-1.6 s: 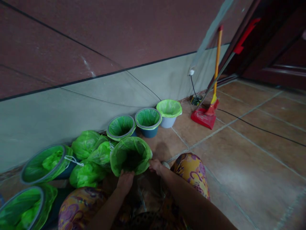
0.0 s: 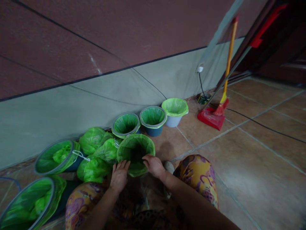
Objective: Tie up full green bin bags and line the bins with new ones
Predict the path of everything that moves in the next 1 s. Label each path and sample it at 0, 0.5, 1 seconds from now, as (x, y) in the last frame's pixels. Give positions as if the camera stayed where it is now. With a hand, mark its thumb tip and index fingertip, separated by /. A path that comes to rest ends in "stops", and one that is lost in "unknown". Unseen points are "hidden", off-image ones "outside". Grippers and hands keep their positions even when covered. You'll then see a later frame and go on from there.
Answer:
left hand: (122, 173)/(129, 163) (137, 175)/(140, 171) (136, 176)/(139, 173)
right hand: (145, 163)/(142, 160) (153, 163)/(148, 164) (150, 162)/(144, 158)

